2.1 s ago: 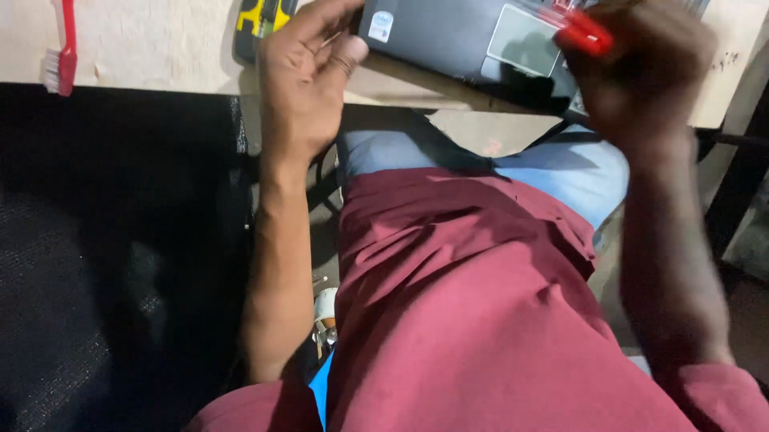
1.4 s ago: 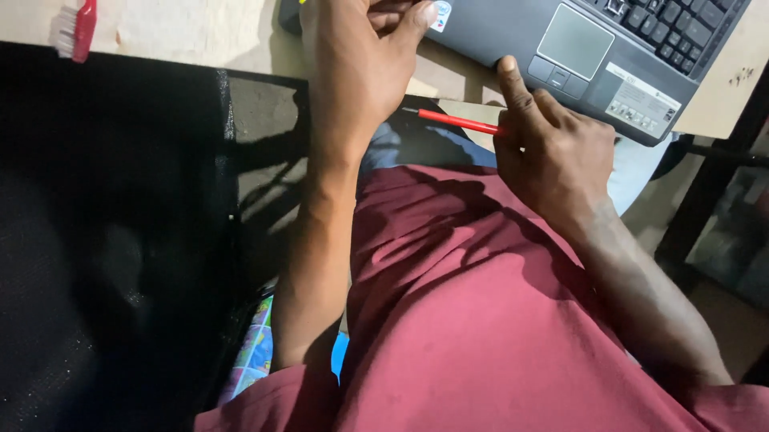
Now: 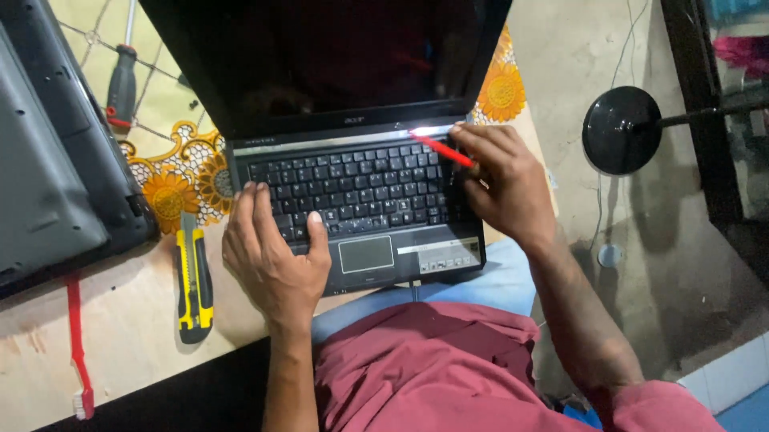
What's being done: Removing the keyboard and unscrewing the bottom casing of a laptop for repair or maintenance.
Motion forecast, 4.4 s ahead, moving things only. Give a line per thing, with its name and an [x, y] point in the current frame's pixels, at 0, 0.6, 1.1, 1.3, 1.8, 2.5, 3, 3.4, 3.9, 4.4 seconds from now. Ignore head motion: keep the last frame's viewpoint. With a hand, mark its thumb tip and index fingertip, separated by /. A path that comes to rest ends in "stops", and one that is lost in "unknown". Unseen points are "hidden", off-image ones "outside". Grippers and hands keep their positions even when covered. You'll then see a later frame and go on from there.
black laptop keyboard: [354, 192] [358, 189] [355, 217] [309, 197] outside outside outside stops
red screwdriver with tan grip: [457, 157] [443, 124] [523, 185] [589, 139] [441, 218] [375, 191] [442, 212] [459, 193] [467, 188] [529, 186]
left hand: [312, 214]/[264, 185] [303, 216]/[253, 183] [265, 235]/[253, 222] [205, 246]/[181, 241] outside [15, 343]/[13, 323] [254, 269]/[241, 255] [297, 225]/[280, 194] [285, 228]/[277, 191] [284, 222]/[282, 194]
right hand: [472, 172]/[453, 135] [446, 149]/[447, 135] [476, 191]/[478, 182] [529, 156]/[523, 131] [455, 241]/[451, 189] [388, 204]/[444, 172] [457, 220]/[515, 189] [473, 198]/[532, 172] [481, 199]/[533, 167] [547, 198]/[621, 178]

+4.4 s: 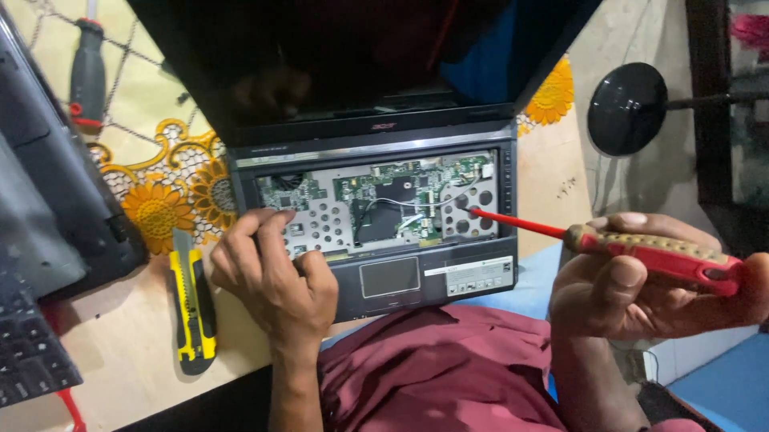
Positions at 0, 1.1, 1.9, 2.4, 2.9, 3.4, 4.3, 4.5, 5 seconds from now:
red screwdriver with tan grip: [607, 244] [652, 277] [686, 293] [442, 303] [384, 299] [346, 293] [295, 324] [279, 333] [291, 295]
left hand: [298, 257]/[294, 223] [301, 255]/[300, 219] [303, 258]/[302, 223] [294, 274]/[265, 247] [285, 280]/[261, 250] [288, 275]/[260, 246] [267, 312]/[255, 253] [285, 288]/[287, 246] [299, 281]/[307, 252]
right hand: [627, 257]/[750, 264] [652, 277]/outside [688, 294]/outside [435, 311]/[523, 318] [385, 302]/[442, 309] [347, 295]/[383, 295] [281, 388]/[258, 336] [291, 376]/[270, 352] [267, 419]/[226, 359]

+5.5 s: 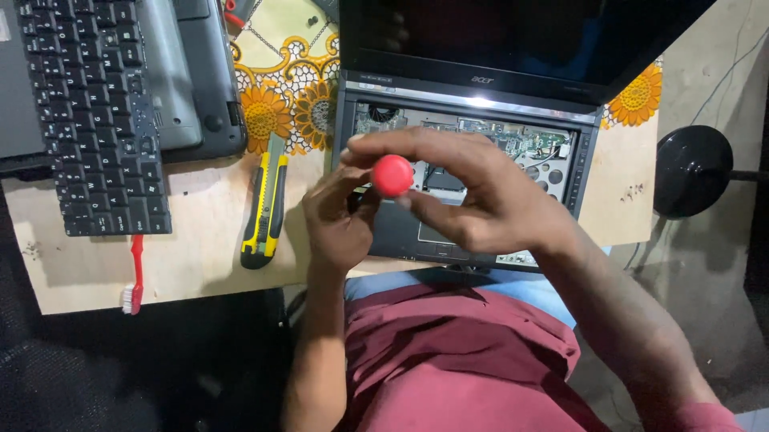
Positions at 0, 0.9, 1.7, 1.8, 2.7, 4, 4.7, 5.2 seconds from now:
red screwdriver with tan grip: [390, 178] [423, 172] [366, 151] [379, 146] [395, 156] [456, 145] [500, 128] [493, 130]
left hand: [383, 190]/[384, 168] [382, 186]/[376, 157] [385, 182]/[369, 152] [381, 181]/[366, 151] [383, 186]/[372, 161] [378, 187]/[383, 180] stops
right hand: [400, 195]/[360, 147] [374, 188]/[361, 167] [377, 180]/[368, 168] [369, 185]/[366, 167] [368, 194]/[369, 170] [401, 172]/[399, 157] [491, 163]/[492, 152] [486, 167]/[486, 156]

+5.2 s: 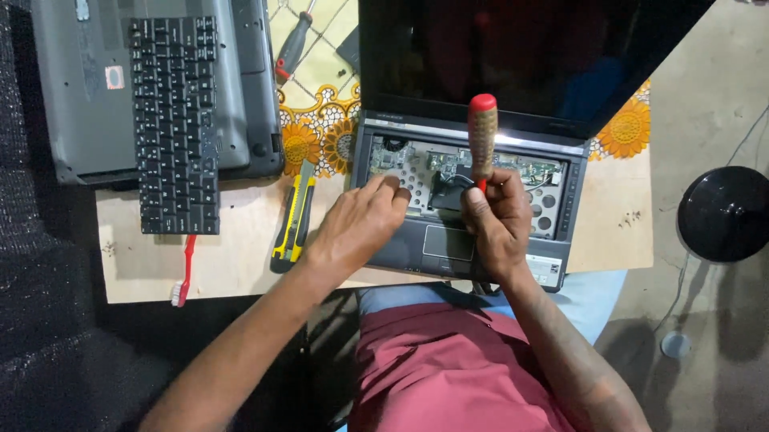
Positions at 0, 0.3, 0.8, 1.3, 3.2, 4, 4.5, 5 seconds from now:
red screwdriver with tan grip: [482, 158] [478, 160] [476, 161] [477, 161] hidden [525, 318] [467, 350] [485, 309]
left hand: [392, 201]/[394, 201] [396, 196]/[402, 193] [399, 195]/[400, 183] [393, 201]/[391, 200] [409, 248]/[406, 254] [422, 261]/[420, 263] [317, 265]/[329, 260] [336, 245]/[352, 246]

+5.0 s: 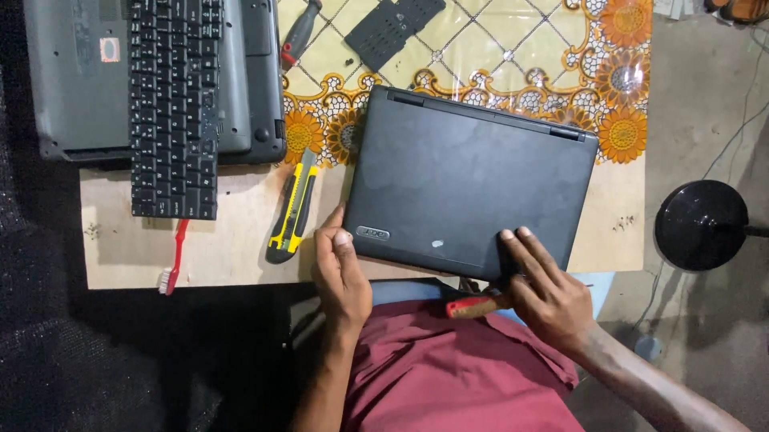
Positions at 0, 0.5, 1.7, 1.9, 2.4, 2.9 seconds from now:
black Acer laptop: [471, 188] [469, 190] [511, 123] [514, 125] [496, 91] [483, 108]
red screwdriver with tan grip: [487, 305] [500, 316] [702, 165] [765, 231] [710, 190] [694, 244]
left hand: [340, 235]/[354, 237] [339, 223]/[350, 227] [314, 51]/[339, 55] [307, 50]/[329, 53] [294, 12]/[312, 13] outside
right hand: [508, 270]/[521, 288] [523, 273]/[533, 288] [642, 197]/[707, 125] [640, 211]/[730, 136] [630, 154]/[691, 114] [602, 217]/[636, 184]

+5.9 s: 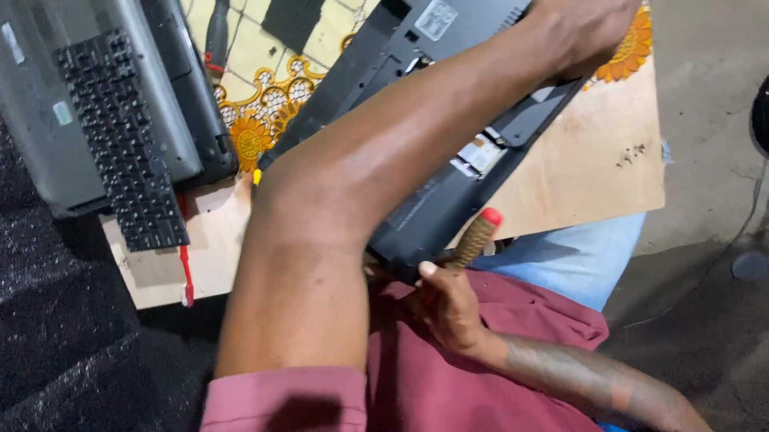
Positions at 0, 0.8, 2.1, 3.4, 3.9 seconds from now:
black Acer laptop: [427, 126] [401, 119] [392, 100] [416, 88] [409, 91]
red screwdriver with tan grip: [471, 244] [377, 234] [455, 295] [536, 142] [522, 140]
right hand: [423, 270]/[432, 301] [347, 249]/[369, 269] [445, 316]/[443, 317] [540, 132]/[539, 119] [534, 136]/[536, 121]

